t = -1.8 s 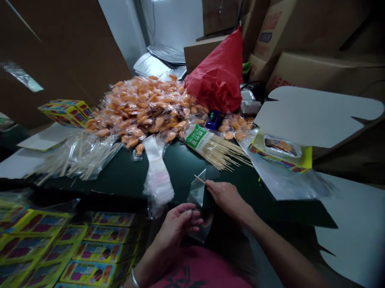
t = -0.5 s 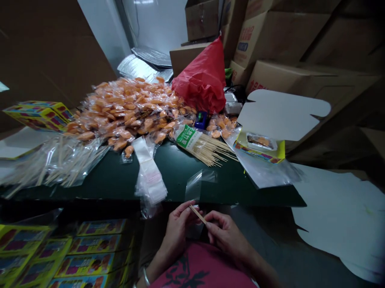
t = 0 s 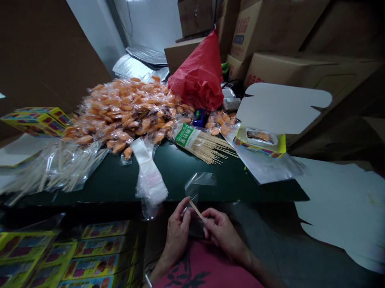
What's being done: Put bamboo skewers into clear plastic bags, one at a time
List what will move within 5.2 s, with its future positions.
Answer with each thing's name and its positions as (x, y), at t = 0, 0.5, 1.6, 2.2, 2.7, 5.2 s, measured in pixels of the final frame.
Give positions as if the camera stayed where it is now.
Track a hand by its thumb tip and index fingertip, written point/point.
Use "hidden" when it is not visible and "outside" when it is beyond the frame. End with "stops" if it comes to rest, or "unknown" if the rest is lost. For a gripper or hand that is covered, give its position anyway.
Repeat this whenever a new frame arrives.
clear plastic bag: (192, 194) (197, 196) (136, 170) (155, 166) (142, 150) (173, 211)
small bunch of bamboo skewers: (205, 222) (206, 224) (135, 172) (155, 170) (145, 151) (178, 217)
left hand: (192, 210)/(190, 198) (194, 216)/(194, 209) (133, 144)/(137, 149) (151, 145)/(152, 146) (142, 136)/(142, 138) (107, 250)/(116, 244)
right hand: (200, 215)/(201, 221) (200, 205)/(203, 209) (159, 155)/(156, 144) (157, 147)/(153, 141) (152, 151)/(151, 137) (161, 168)/(159, 170)

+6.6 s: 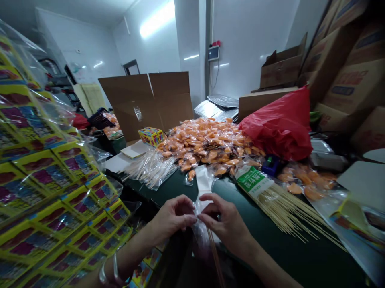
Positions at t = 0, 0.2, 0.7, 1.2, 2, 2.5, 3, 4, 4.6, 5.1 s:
clear plastic bag: (208, 246) (214, 243) (224, 259) (227, 261) (164, 171) (155, 162) hidden hidden hidden hidden
small bunch of bamboo skewers: (215, 254) (218, 249) (228, 262) (225, 262) (166, 172) hidden hidden hidden hidden hidden
clear plastic bag: hidden hidden hidden hidden hidden hidden hidden hidden (201, 209) (192, 207)
small bunch of bamboo skewers: hidden hidden hidden hidden hidden hidden (287, 206) (264, 216) (252, 215) (229, 212)
left hand: (199, 222)/(196, 213) (206, 208)/(203, 208) (215, 212)/(221, 220) (189, 240)/(194, 239) (162, 171)/(163, 169) (159, 165)/(159, 164) outside (262, 231)/(268, 237) (201, 200)/(202, 203) (189, 200)/(186, 196)
right hand: (201, 216)/(200, 206) (210, 205)/(210, 202) (232, 215)/(224, 217) (227, 213)/(224, 216) (233, 203)/(231, 191) (237, 209)/(235, 205) (296, 213)/(295, 218) (263, 218)/(259, 214) (248, 214)/(244, 217) (231, 216)/(234, 229)

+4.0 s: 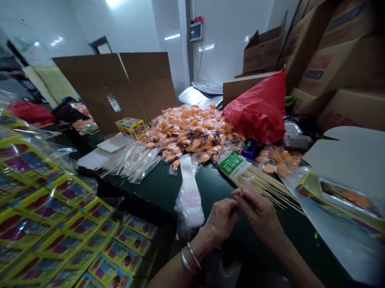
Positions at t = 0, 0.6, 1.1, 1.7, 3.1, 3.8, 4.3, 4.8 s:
clear plastic bag: hidden (185, 197) (175, 196) (182, 194) (178, 198) (178, 203) (180, 204) (184, 204)
small bunch of bamboo skewers: (239, 197) (229, 197) (208, 197) (200, 202) (199, 202) (186, 229) (188, 224) (187, 211)
left hand: (238, 210)/(243, 214) (184, 188)/(185, 191) (172, 190)/(169, 186) (179, 199)/(174, 199) (173, 209)/(170, 211) (172, 217)/(174, 211) (180, 216)/(173, 204) (187, 224)/(179, 210)
right hand: (237, 199)/(234, 196) (225, 197)/(222, 200) (210, 200)/(213, 212) (201, 204)/(195, 199) (201, 205)/(197, 203) (186, 231)/(181, 231) (189, 228)/(182, 228) (194, 224)/(188, 217)

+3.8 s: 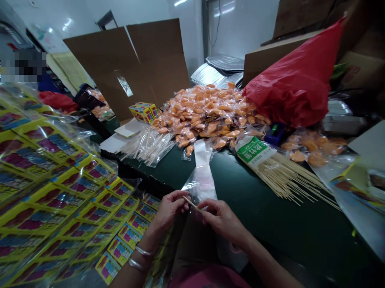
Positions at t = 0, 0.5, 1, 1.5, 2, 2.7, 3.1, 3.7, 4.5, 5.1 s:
clear plastic bag: (192, 187) (194, 188) (198, 189) (204, 179) (194, 202) (186, 154) (240, 197) (251, 195) (318, 212) (255, 213)
small bunch of bamboo skewers: (202, 212) (202, 208) (201, 195) (208, 183) (201, 174) (185, 154) (242, 198) (255, 198) (319, 212) (257, 213)
left hand: (187, 200)/(188, 194) (195, 200)/(187, 188) (202, 207)/(193, 194) (212, 186)/(207, 187) (190, 195)/(187, 198) (189, 127)/(187, 127) (233, 133)/(230, 141) (270, 149)/(250, 147) (204, 160)/(201, 159) (206, 170)/(208, 168)
right hand: (201, 214)/(196, 214) (204, 211)/(197, 210) (208, 208)/(203, 201) (217, 177)/(217, 168) (180, 181)/(180, 172) (198, 153)/(197, 139) (238, 149)/(231, 156) (258, 156)/(255, 159) (357, 179)/(344, 180) (258, 175)/(252, 180)

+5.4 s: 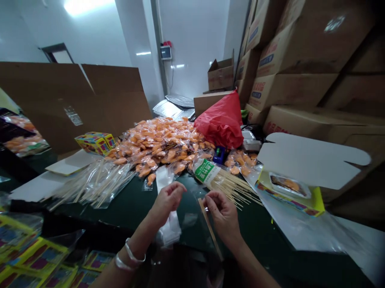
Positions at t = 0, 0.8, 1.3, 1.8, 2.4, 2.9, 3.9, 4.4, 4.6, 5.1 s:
clear plastic bag: (208, 227) (219, 241) (224, 260) (215, 264) (219, 258) (209, 253) (95, 178) hidden hidden hidden
small bunch of bamboo skewers: (210, 228) (223, 244) (228, 266) (219, 270) (220, 259) (208, 258) (95, 179) hidden hidden hidden
small bunch of bamboo skewers: hidden hidden hidden hidden hidden hidden hidden hidden (228, 188) (268, 215)
left hand: (184, 187)/(185, 192) (206, 201)/(211, 203) (180, 188)/(184, 190) (204, 215)/(208, 217) (170, 234)/(164, 251) (213, 222)/(210, 220) (98, 161)/(94, 168) unknown
right hand: (207, 198)/(206, 202) (215, 204)/(204, 202) (217, 212)/(212, 220) (207, 219)/(198, 222) (223, 224)/(219, 230) (217, 221)/(214, 227) (227, 221)/(224, 218) (233, 194)/(233, 197) (235, 194)/(236, 199) (286, 228)/(285, 243)

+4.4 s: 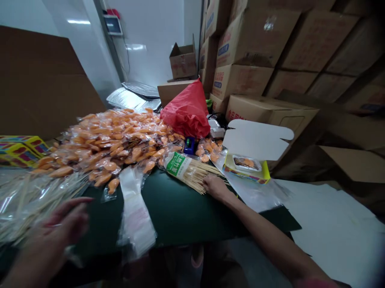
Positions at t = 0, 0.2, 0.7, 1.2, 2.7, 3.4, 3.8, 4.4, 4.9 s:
clear plastic bag: hidden hidden hidden hidden (149, 216) (167, 207) (155, 228) (155, 229) (157, 236)
small bunch of bamboo skewers: hidden (200, 178) (234, 195) (190, 199) (177, 190) (178, 284) (176, 274) outside (163, 244)
right hand: (205, 183)/(206, 185) (207, 182)/(208, 186) (248, 203)/(248, 215) (199, 207)/(195, 196) (156, 183)/(163, 186) (156, 241)/(155, 253) (159, 231)/(157, 241) outside (175, 283)/(176, 270)

